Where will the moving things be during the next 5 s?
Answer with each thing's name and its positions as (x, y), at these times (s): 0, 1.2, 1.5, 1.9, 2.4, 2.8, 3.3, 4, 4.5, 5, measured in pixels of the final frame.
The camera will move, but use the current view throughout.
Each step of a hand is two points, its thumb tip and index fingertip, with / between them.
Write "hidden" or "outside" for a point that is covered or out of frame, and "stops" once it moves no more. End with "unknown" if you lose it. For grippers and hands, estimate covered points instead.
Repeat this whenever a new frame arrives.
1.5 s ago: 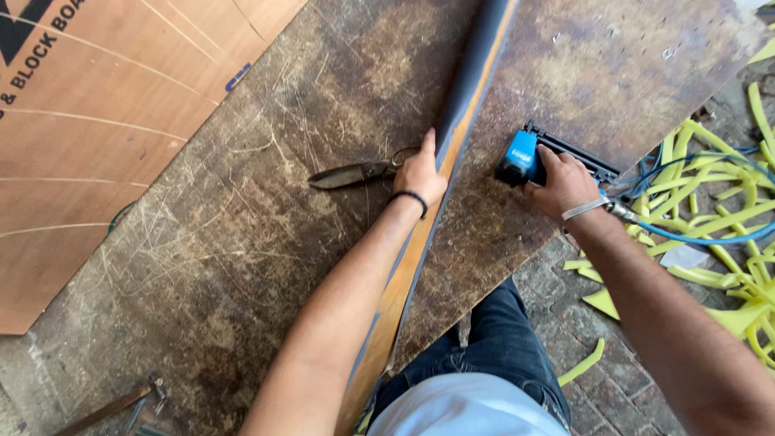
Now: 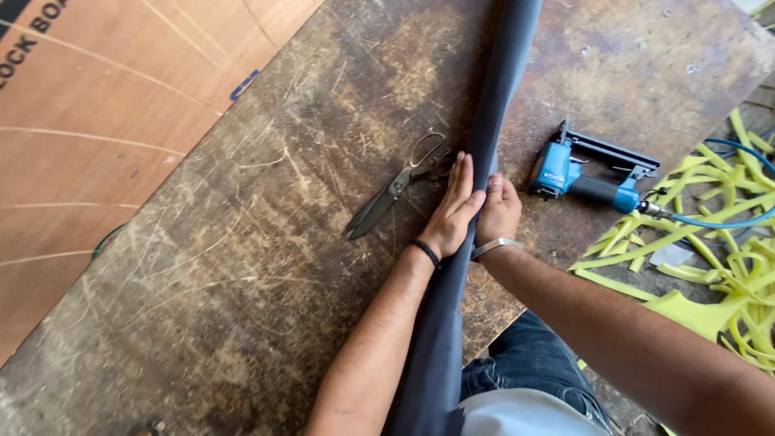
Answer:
long curved wooden panel covered in dark blue fabric: (478, 170) (469, 167) (464, 177) (465, 177) (463, 175) (467, 174) (478, 159) (476, 144) stops
blue pneumatic staple gun: (587, 173) (555, 177) (523, 163) (505, 201) (565, 186) (565, 186) (565, 186) (584, 185) (526, 178) (504, 222)
left hand: (479, 192)/(464, 157) (456, 200)/(446, 142) (453, 203)/(444, 145) (453, 221)/(441, 141) (472, 148)/(452, 92) (442, 234)/(435, 207) (466, 227)/(448, 196) (445, 216)/(432, 165) (449, 218)/(439, 162) (451, 244)/(429, 159)
right hand: (497, 176)/(480, 181) (541, 188)/(546, 175) (510, 183)/(523, 175) (497, 219)/(507, 200) (495, 195)/(504, 177) (468, 193)/(457, 202) (503, 179)/(485, 190) (505, 196)/(522, 180) (524, 199)/(536, 191) (493, 238)/(512, 227)

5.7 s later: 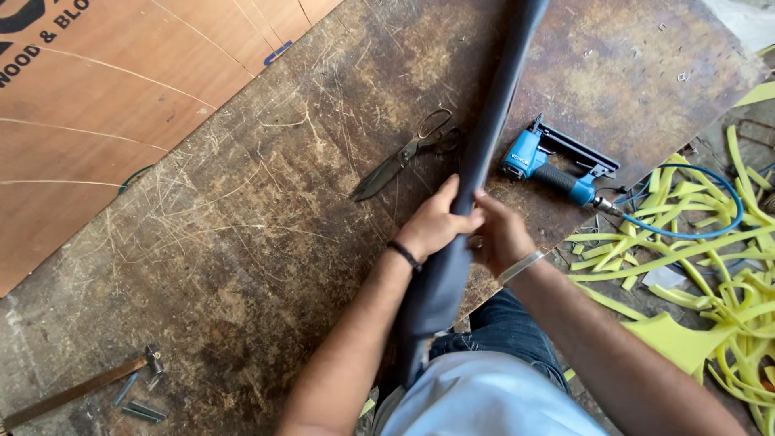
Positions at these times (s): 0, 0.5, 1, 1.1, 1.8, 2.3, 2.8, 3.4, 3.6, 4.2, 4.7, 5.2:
long curved wooden panel covered in dark blue fabric: (489, 127) (499, 128) (524, 108) (523, 102) (510, 98) (505, 106) (503, 106) (506, 100) (513, 101) (489, 116) stops
blue pneumatic staple gun: (553, 163) (553, 163) (553, 163) (553, 163) (562, 170) (506, 203) (509, 214) (505, 229) (500, 227) (564, 146) (555, 182) (555, 182)
left hand: (476, 216)/(472, 183) (459, 220)/(460, 192) (497, 195)/(484, 151) (484, 197)/(471, 154) (442, 214)/(439, 167) (447, 226)/(444, 165) (449, 235)/(443, 165) (448, 244)/(443, 168) (446, 251)/(438, 176) (356, 297)/(384, 266) (379, 296)/(371, 275) (374, 293)/(362, 266)
right hand: (483, 191)/(464, 215) (513, 188)/(493, 197) (505, 174)/(491, 186) (495, 170)/(488, 183) (549, 189)/(562, 179) (509, 224)/(520, 225) (507, 238)/(517, 239) (507, 256)/(514, 254) (505, 257)/(518, 258) (544, 164)/(560, 129) (370, 295)/(367, 287) (379, 302)/(372, 293)

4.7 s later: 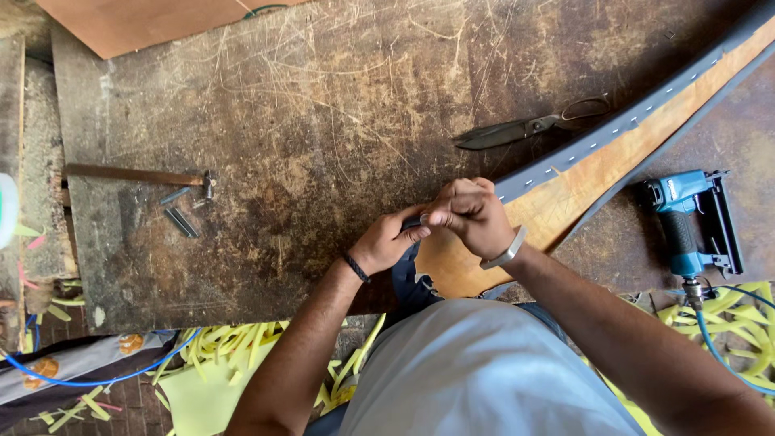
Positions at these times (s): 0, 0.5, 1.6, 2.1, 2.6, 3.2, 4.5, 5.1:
long curved wooden panel covered in dark blue fabric: (660, 121) (659, 120) (628, 138) (608, 150) (623, 150) (627, 145) (634, 136) (664, 110)
blue pneumatic staple gun: (690, 222) (690, 222) (624, 255) (477, 270) (514, 269) (532, 255) (566, 230) (612, 216)
left hand: (427, 231)/(428, 210) (423, 226)/(426, 197) (459, 233)/(467, 194) (458, 238)/(476, 191) (474, 173)/(507, 183) (484, 224)/(511, 179) (480, 179)/(501, 182) (468, 190)/(476, 187)
right hand: (428, 223)/(427, 215) (428, 235)/(428, 223) (617, 266)/(624, 259) (503, 300)/(506, 289) (533, 298)/(525, 274) (537, 294)/(548, 295) (564, 266)/(573, 261) (595, 250)/(604, 251)

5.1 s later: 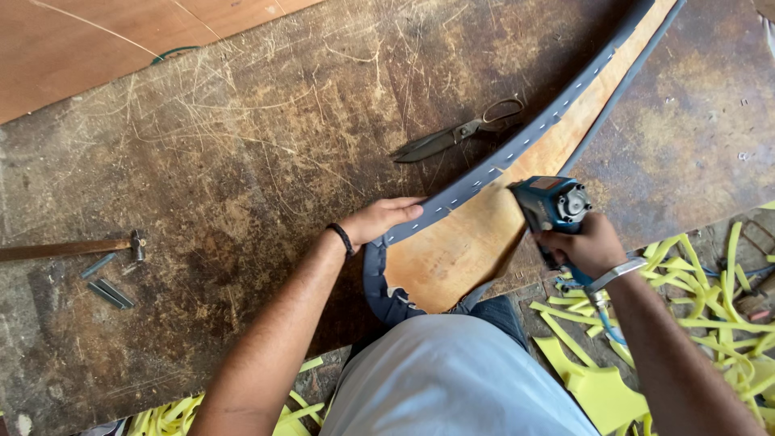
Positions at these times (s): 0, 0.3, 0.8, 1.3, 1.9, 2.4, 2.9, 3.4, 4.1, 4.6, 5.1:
long curved wooden panel covered in dark blue fabric: (575, 109) (575, 107) (586, 96) (589, 94) (589, 95) (582, 123) (584, 112) (584, 108) (584, 96) (586, 114) (552, 111)
blue pneumatic staple gun: (555, 218) (617, 176) (625, 191) stops
large metal scissors: (463, 131) (463, 131) (463, 131) (458, 136) (469, 120) (503, 81) (503, 247) (488, 231) (402, 118) (377, 105) (363, 105)
left hand: (419, 210)/(425, 203) (407, 213)/(401, 192) (451, 181)/(447, 180) (447, 183)/(436, 172) (453, 185)/(445, 184) (444, 183)/(441, 186) (422, 170)/(425, 174) (423, 167)/(426, 170) (429, 197)/(423, 174) (454, 194)/(430, 165) (315, 268)/(289, 238)
right hand: (545, 243)/(552, 242) (600, 196)/(632, 166) (515, 135)/(508, 122) (502, 132)/(485, 127) (510, 102)/(495, 98) (540, 94)/(555, 90) (517, 276)/(521, 292) (494, 264)/(504, 280) (393, 142)/(409, 154) (418, 130)/(423, 118) (593, 72)/(595, 94)

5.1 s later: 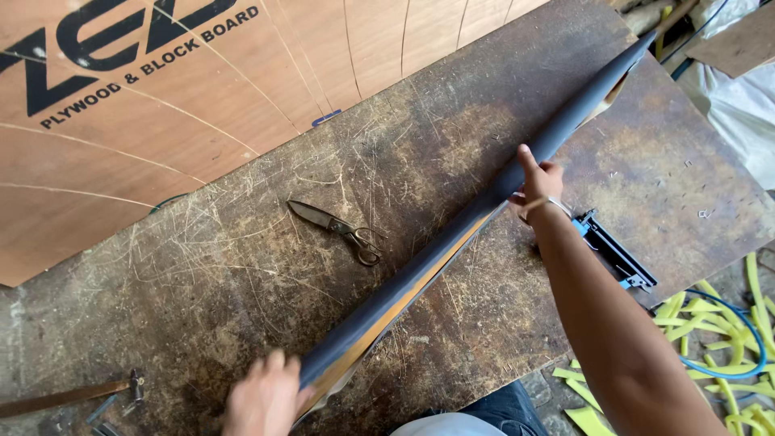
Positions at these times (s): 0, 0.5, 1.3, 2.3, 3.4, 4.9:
long curved wooden panel covered in dark blue fabric: (490, 203) (429, 271) (486, 269) (496, 260) (477, 277) (455, 282)
blue pneumatic staple gun: (605, 252) (605, 252) (605, 252) (605, 252) (573, 261) (600, 166)
left hand: (308, 399)/(282, 371) (455, 254)/(446, 210) (477, 298)/(480, 247) (569, 156)/(560, 127) (525, 183)/(526, 158) (522, 180)/(519, 165)
right hand: (521, 157)/(532, 170) (449, 219)/(446, 227) (563, 163)/(540, 174) (571, 163)/(557, 167) (571, 290)/(578, 257) (594, 181)/(608, 183)

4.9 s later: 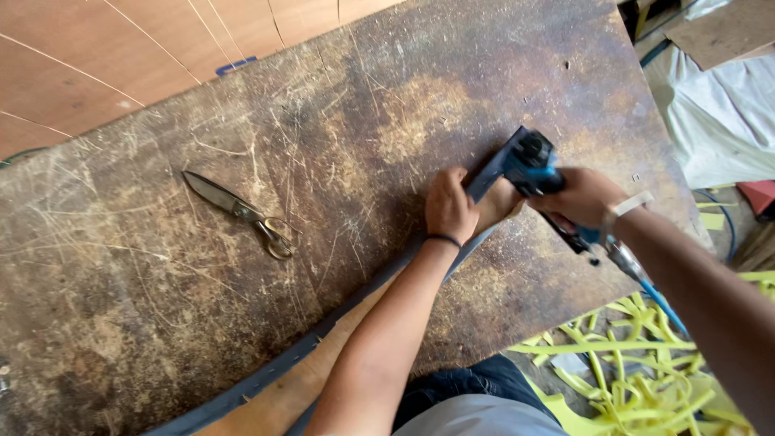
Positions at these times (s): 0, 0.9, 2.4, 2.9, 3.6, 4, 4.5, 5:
long curved wooden panel covered in dark blue fabric: (369, 297) (440, 267) (431, 274) (413, 285) (416, 281) (414, 279) (421, 269) (445, 268)
blue pneumatic staple gun: (547, 184) (583, 239) (583, 239) (583, 239) (541, 182) (524, 181) (511, 206) (566, 225)
left hand: (461, 189)/(460, 171) (443, 279)/(437, 225) (556, 139)/(549, 92) (471, 203)/(476, 154) (461, 203)/(464, 157) (461, 206)/(463, 155) (458, 210)/(465, 154) (499, 181)/(502, 128)
right hand: (535, 207)/(550, 210) (507, 186)/(489, 185) (507, 176)/(503, 167) (492, 178)/(480, 185) (536, 198)/(553, 194) (518, 198)/(538, 198) (517, 223)/(528, 204) (467, 235)/(456, 235)

